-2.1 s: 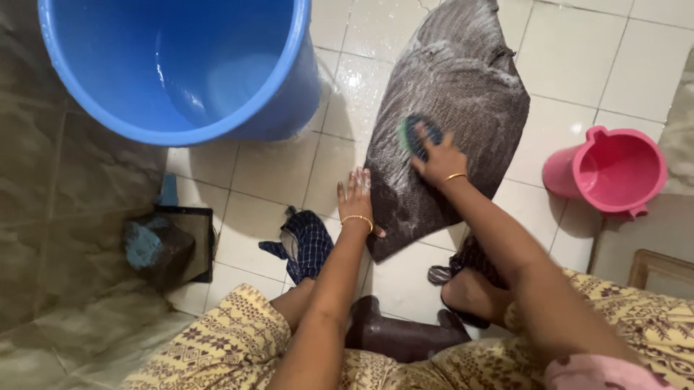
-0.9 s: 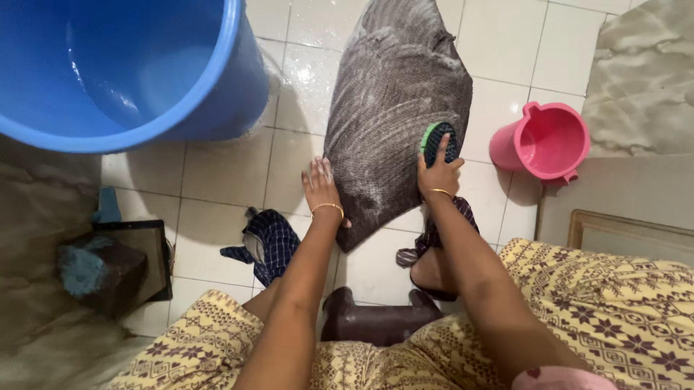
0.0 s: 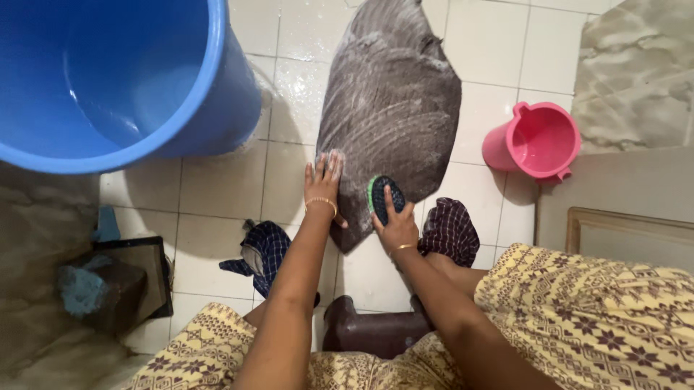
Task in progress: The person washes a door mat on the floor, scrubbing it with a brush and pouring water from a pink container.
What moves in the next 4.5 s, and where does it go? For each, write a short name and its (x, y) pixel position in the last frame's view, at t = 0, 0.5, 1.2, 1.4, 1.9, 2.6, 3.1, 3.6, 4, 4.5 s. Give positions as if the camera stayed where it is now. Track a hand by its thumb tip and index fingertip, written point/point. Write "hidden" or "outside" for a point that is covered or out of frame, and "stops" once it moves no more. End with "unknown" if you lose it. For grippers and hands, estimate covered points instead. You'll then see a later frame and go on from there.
brown door mat: (388, 119) (392, 61) (353, 72) stops
green and dark blue scrub brush: (385, 198) (351, 157) (369, 141) (409, 107) (394, 84) (325, 115) (328, 158) (345, 216) (342, 190) (333, 193)
dark brown plastic stool: (375, 328) (375, 328) (375, 328) (375, 328) (375, 328) (375, 328) (375, 328) (375, 328) (376, 314) hidden
left hand: (341, 229)/(339, 155) (331, 168)/(326, 103) (326, 170)/(324, 110) (324, 170)/(322, 110) (326, 150)/(326, 131) (356, 185)/(348, 171) (354, 202)/(353, 204) (372, 263)/(370, 262) (373, 313)/(374, 303) (385, 314)/(386, 311)
right hand: (372, 215)/(387, 184) (349, 174)/(350, 136) (361, 156)/(377, 124) (392, 137)/(406, 112) (378, 110)/(392, 76) (345, 144)/(318, 129) (326, 181)/(322, 147) (346, 235)/(344, 203) (347, 209)/(341, 176) (339, 214)/(332, 183)

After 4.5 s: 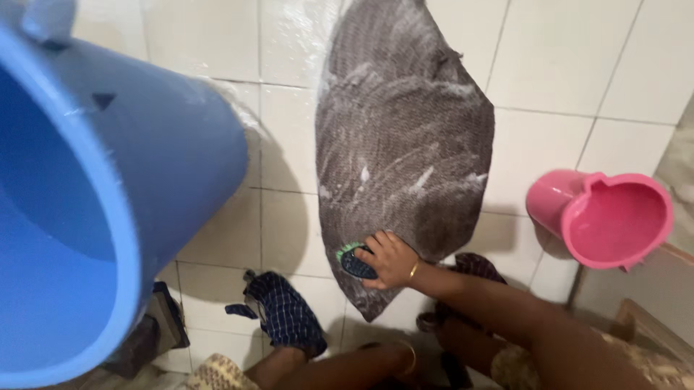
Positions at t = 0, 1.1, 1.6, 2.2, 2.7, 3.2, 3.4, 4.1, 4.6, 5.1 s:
green and dark blue scrub brush: (357, 261) (349, 235) (395, 205) (431, 110) (437, 93) (455, 68) (379, 204) (419, 59) (376, 68) (381, 59)
left hand: outside/(411, 388) (386, 189)/(377, 127) (370, 186)/(358, 122) (366, 224)/(358, 137) (367, 227)/(361, 141) (368, 227)/(355, 142) (367, 226)/(353, 142) (383, 217)/(328, 149) (376, 201)/(328, 133) (389, 92)/(341, 30)
right hand: (363, 285)/(356, 251) (351, 257)/(350, 221) (393, 230)/(384, 195) (421, 141)/(437, 92) (424, 127)/(432, 87) (436, 107)/(452, 66) (399, 212)/(381, 182) (407, 92)/(402, 58) (372, 100)/(370, 56) (388, 78)/(387, 31)

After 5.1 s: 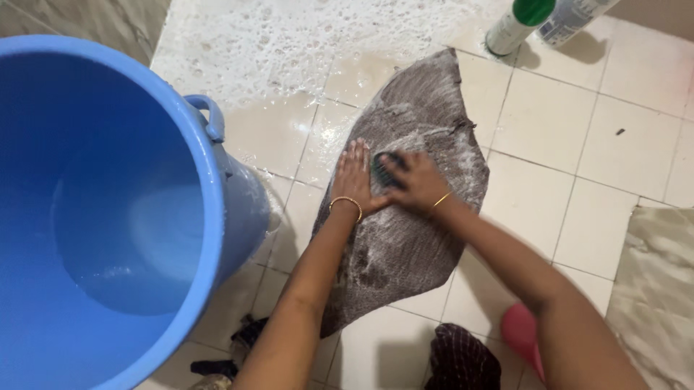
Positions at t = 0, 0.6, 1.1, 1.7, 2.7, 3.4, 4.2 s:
brown door mat: (401, 195) (401, 195) (401, 195) (383, 197) (436, 223) (444, 215) (444, 215)
green and dark blue scrub brush: (388, 168) (440, 84) (444, 174) (397, 205) (549, 208) (359, 194) (468, 149)
left hand: (394, 193)/(363, 143) (401, 188)/(365, 134) (409, 210)/(382, 159) (412, 242)/(396, 222) (389, 151)/(407, 130) (333, 252)/(326, 195) (373, 258)/(320, 197)
right hand: (392, 183)/(396, 150) (419, 104)/(441, 76) (421, 177)/(472, 172) (410, 187)/(396, 184) (573, 199)/(571, 203) (354, 207)/(385, 177) (449, 165)/(479, 153)

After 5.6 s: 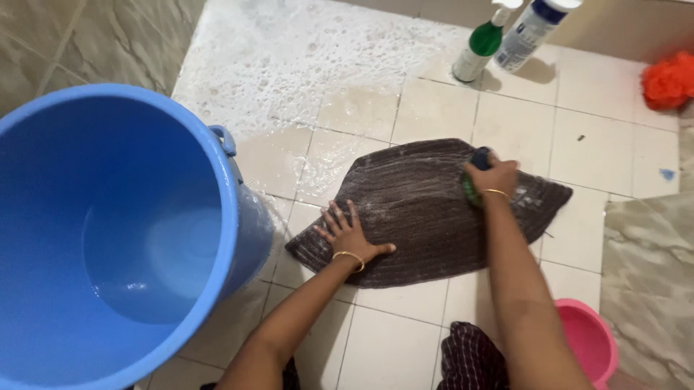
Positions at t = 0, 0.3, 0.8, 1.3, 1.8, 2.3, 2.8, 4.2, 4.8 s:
green and dark blue scrub brush: (478, 173) (520, 202) (375, 181) (408, 166) (467, 179) (547, 216) (442, 216) (408, 197) (526, 218)
left hand: (392, 254)/(348, 199) (390, 260)/(358, 195) (394, 267)/(370, 202) (393, 264)/(363, 196) (385, 263)/(359, 195) (388, 258)/(352, 198) (373, 268)/(347, 200) (304, 180)/(316, 176) (385, 238)/(381, 209)
right hand: (466, 171)/(495, 159) (502, 200)/(537, 183) (375, 182)/(398, 168) (395, 174)/(415, 152) (445, 181)/(483, 176) (515, 201)/(553, 216) (423, 223)/(444, 209) (384, 204)/(412, 193) (491, 215)/(532, 212)

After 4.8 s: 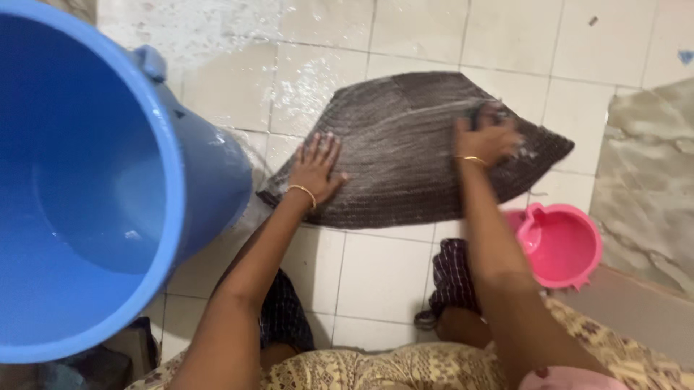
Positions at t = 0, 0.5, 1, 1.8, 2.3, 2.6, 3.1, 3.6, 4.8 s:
green and dark blue scrub brush: (484, 121) (457, 169) (440, 157) stops
pink plastic mug: (555, 245) (555, 245) (555, 245) (521, 268) (408, 314) outside (80, 268) outside (510, 235)
left hand: (344, 169)/(336, 138) (330, 155)/(324, 124) (331, 155)/(323, 123) (344, 159)/(331, 125) (467, 156)/(459, 133) (436, 139)/(426, 124) (449, 155)/(445, 141) (409, 150)/(408, 138) (397, 104)/(402, 104)
right hand: (451, 125)/(492, 115) (426, 169)/(449, 160) (415, 168)/(451, 160) (559, 216)/(565, 195) (391, 130)/(411, 106) outside (104, 247)/(104, 227) outside (620, 177)/(625, 118)

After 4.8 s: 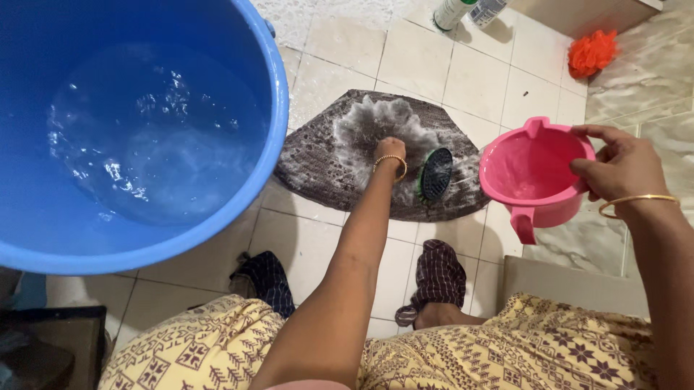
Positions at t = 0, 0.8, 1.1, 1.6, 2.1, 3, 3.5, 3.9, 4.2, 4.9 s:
green and dark blue scrub brush: (435, 174) (435, 174) (435, 174) (435, 174) (391, 154) (357, 112) (354, 111) (464, 139) (387, 154) (452, 167)
pink plastic mug: (536, 173) (514, 206) (517, 218) (536, 230) stops
left hand: (398, 138)/(399, 141) (392, 164)/(392, 159) (383, 183)/(377, 159) (384, 185)/(373, 150) (347, 115)/(332, 107) (349, 175)/(339, 145) (350, 178)/(336, 150) (352, 188)/(337, 155) (355, 187)/(333, 144) (345, 178)/(328, 132)
right hand: (575, 166)/(574, 134) (512, 205)/(510, 210) (502, 214)/(504, 223) (491, 220)/(518, 230) (364, 158)/(390, 142) (348, 124)/(366, 100) (336, 128)/(361, 108) (436, 133)/(459, 132) (385, 164)/(395, 154) (440, 174)/(450, 171)

